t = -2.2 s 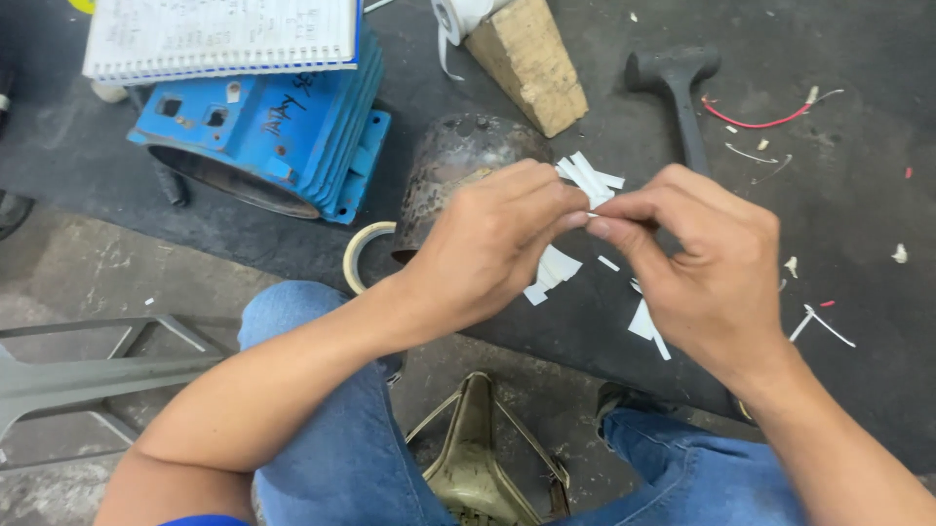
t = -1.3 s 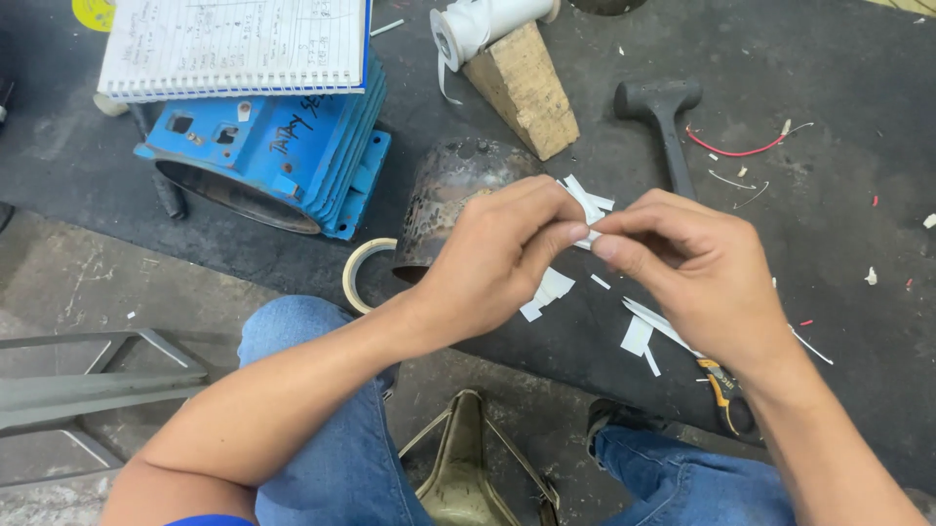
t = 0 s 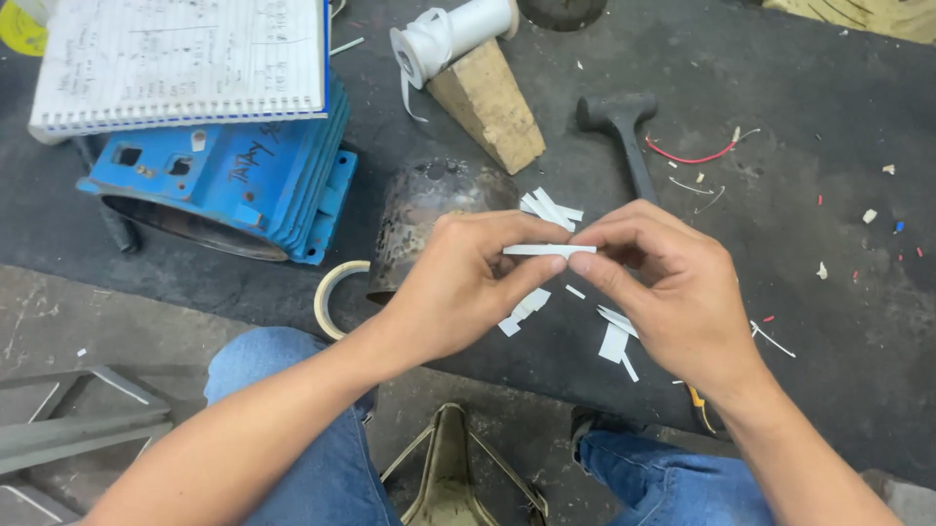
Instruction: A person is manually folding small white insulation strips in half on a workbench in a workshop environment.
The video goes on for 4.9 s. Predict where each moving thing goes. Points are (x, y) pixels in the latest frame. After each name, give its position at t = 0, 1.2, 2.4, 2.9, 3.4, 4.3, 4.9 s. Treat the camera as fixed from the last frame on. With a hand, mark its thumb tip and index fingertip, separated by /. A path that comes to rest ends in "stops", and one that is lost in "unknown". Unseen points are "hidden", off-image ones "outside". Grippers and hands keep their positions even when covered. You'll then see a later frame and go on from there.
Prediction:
small white insulation strip: (550, 250) (571, 261) (627, 243) (566, 249) (561, 255) (563, 249) (580, 263)
left hand: (567, 259)/(575, 249) (566, 269)/(567, 264) (564, 250)/(559, 227) (557, 254)/(557, 243) (551, 262)/(561, 247) (551, 270)/(557, 236) (556, 274)/(564, 254)
right hand: (574, 255)/(571, 255) (586, 257)/(582, 266) (612, 230)/(598, 218) (575, 260)/(566, 240) (573, 260)/(566, 238) (571, 253)/(575, 239) (581, 265)/(583, 250)

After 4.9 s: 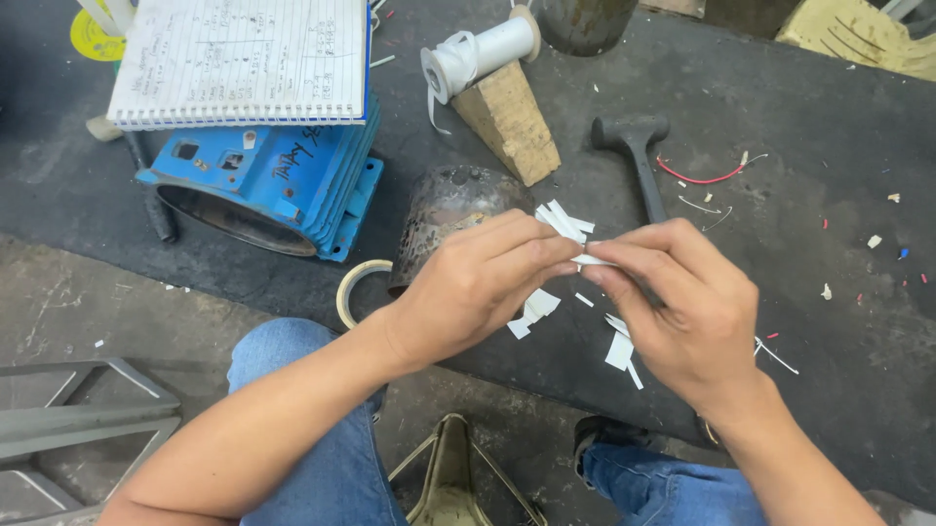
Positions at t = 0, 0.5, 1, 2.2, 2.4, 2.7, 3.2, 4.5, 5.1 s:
small white insulation strip: (591, 260) (585, 258) (581, 269) (559, 243) hidden hidden hidden hidden hidden
small white insulation strip: hidden hidden hidden hidden hidden (537, 301) (569, 280) (574, 244) (571, 260)
left hand: (569, 268)/(577, 250) (567, 269)/(569, 245) (558, 264)/(566, 265) (543, 229)/(546, 196) (538, 227)/(538, 198) (541, 232)/(541, 217) (542, 231)/(540, 220) (574, 253)/(582, 227) (566, 257)/(566, 264)
right hand: (592, 263)/(594, 249) (597, 269)/(607, 251) (590, 265)/(596, 263) (571, 239)/(584, 220) (578, 275)/(582, 266) (556, 307)/(538, 303) (572, 290)/(582, 285) (584, 251)/(585, 245) (572, 268)/(569, 273)

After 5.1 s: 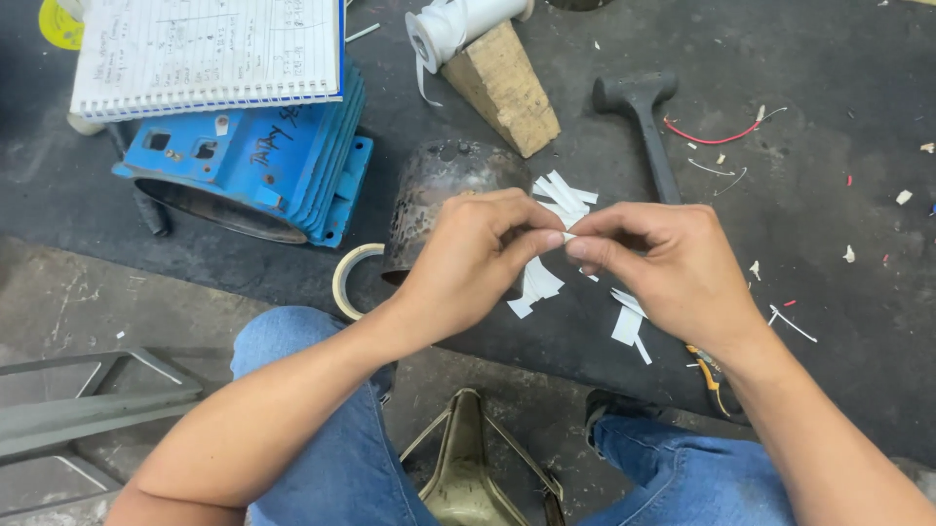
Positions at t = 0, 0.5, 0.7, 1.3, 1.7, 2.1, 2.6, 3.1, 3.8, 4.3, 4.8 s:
small white insulation strip: (569, 237) (566, 239) (566, 243) (571, 241) (571, 242) (571, 240) (553, 241) (565, 238) (578, 247) (585, 240) (657, 224)
left hand: (562, 233)/(563, 241) (558, 239)/(557, 241) (564, 246)/(561, 246) (572, 244)/(567, 245) (562, 240)/(559, 243) (565, 242)/(561, 249) (569, 253)/(570, 242) (570, 241)/(571, 248) (569, 251)/(571, 256) (567, 242)/(563, 251) (584, 251)/(592, 228)
right hand: (570, 244)/(567, 250) (568, 249)/(564, 244) (571, 248)/(567, 248) (583, 253)/(582, 242) (579, 242)/(583, 244) (580, 249)/(582, 241) (584, 248)/(586, 250) (590, 249)/(594, 244) (580, 255)/(581, 252) (607, 232)/(612, 247) (643, 214)/(642, 204)

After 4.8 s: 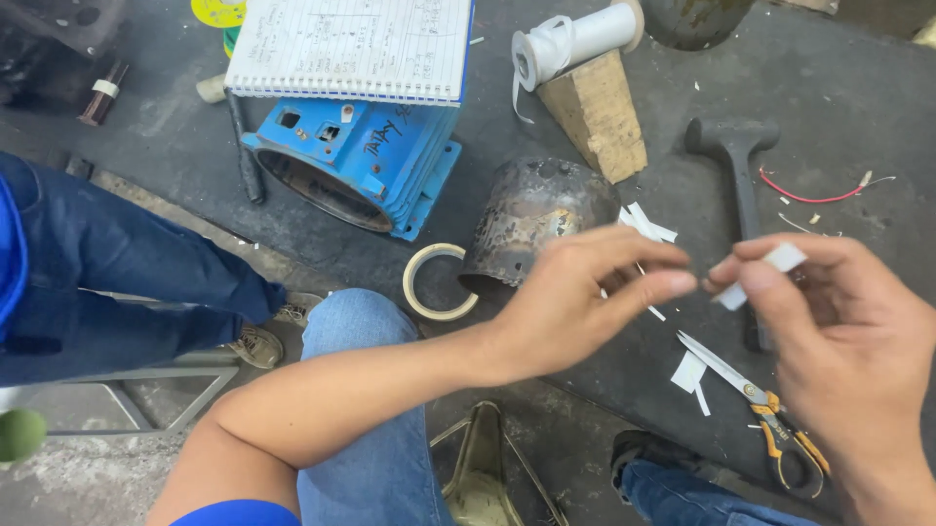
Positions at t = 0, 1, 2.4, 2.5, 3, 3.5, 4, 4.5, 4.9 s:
small white insulation strip: (760, 275) (684, 294) (667, 299) (679, 298) (670, 278) (659, 288) (659, 290) (654, 290) (692, 278)
left hand: (686, 288)/(692, 267) (651, 298)/(657, 278) (661, 302)/(668, 281) (660, 294)/(668, 272) (652, 280)/(656, 268) (652, 284)/(654, 270) (657, 293)/(656, 281) (652, 290)/(653, 284) (647, 281)/(648, 261)
right hand: (748, 263)/(747, 252) (667, 294)/(673, 273) (677, 291)/(678, 273) (675, 290)/(679, 271) (675, 272)/(671, 262) (695, 282)/(690, 269) (684, 278)/(672, 273) (682, 278)/(676, 282) (664, 287)/(667, 269)

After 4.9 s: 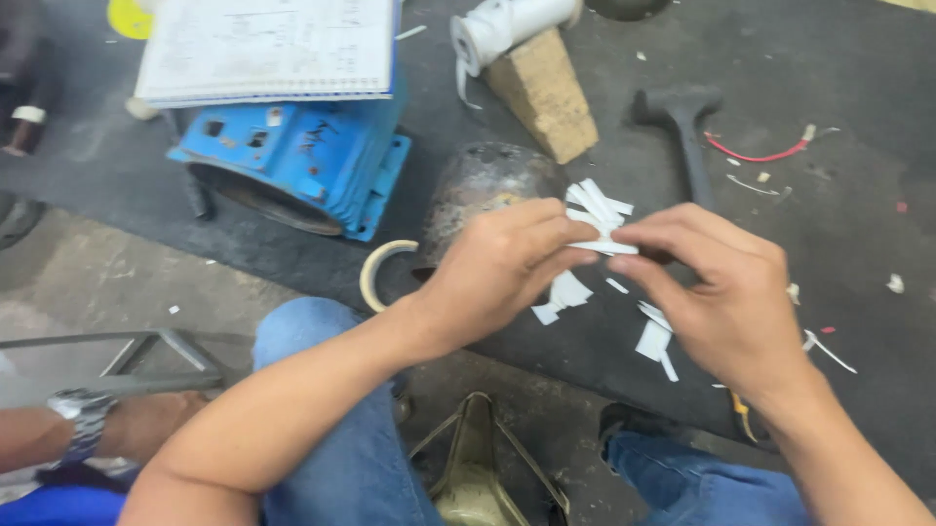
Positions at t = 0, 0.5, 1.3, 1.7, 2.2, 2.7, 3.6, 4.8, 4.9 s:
small white insulation strip: (603, 247) (624, 220) (602, 226) hidden hidden hidden hidden hidden hidden
small white insulation strip: hidden hidden hidden (570, 279) (630, 243) (619, 252) (609, 247) (597, 253) (596, 251)
left hand: (593, 254)/(592, 234) (574, 208)/(574, 164) (569, 215)/(568, 202) (570, 217)/(569, 206) (579, 220)/(578, 206) (603, 232)/(605, 216) (599, 248)/(594, 244) (595, 253)/(590, 260) (595, 248)/(590, 256)
right hand: (611, 259)/(613, 240) (640, 228)/(641, 222) (587, 300)/(577, 296) (585, 291)/(580, 285) (620, 251)/(622, 242) (594, 269)/(616, 235) (609, 261)/(609, 242) (603, 253)/(603, 254) (598, 254)/(602, 255)

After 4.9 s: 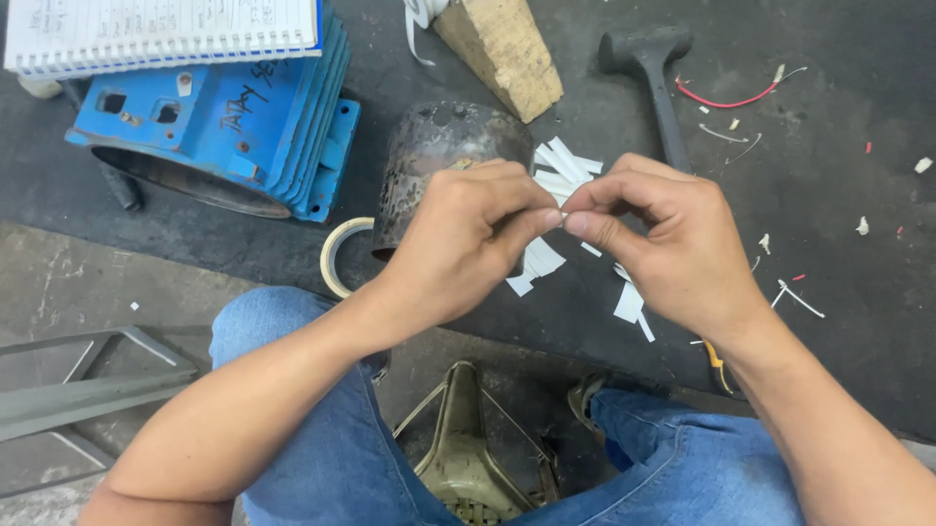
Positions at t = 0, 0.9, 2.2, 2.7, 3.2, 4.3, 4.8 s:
small white insulation strip: (565, 216) (567, 221) (582, 211) (622, 202) (570, 218) (575, 230) (585, 217)
left hand: (563, 214)/(558, 222) (550, 212)/(546, 226) (554, 209)/(550, 217) (573, 217)/(589, 209) (571, 226)/(582, 212) (562, 238)/(571, 223) (568, 241)/(572, 202)
right hand: (567, 219)/(571, 220) (580, 233)/(571, 221) (597, 224)/(595, 213) (607, 223)/(592, 197) (581, 227)/(579, 215) (583, 232)/(580, 221) (587, 218)/(596, 202)

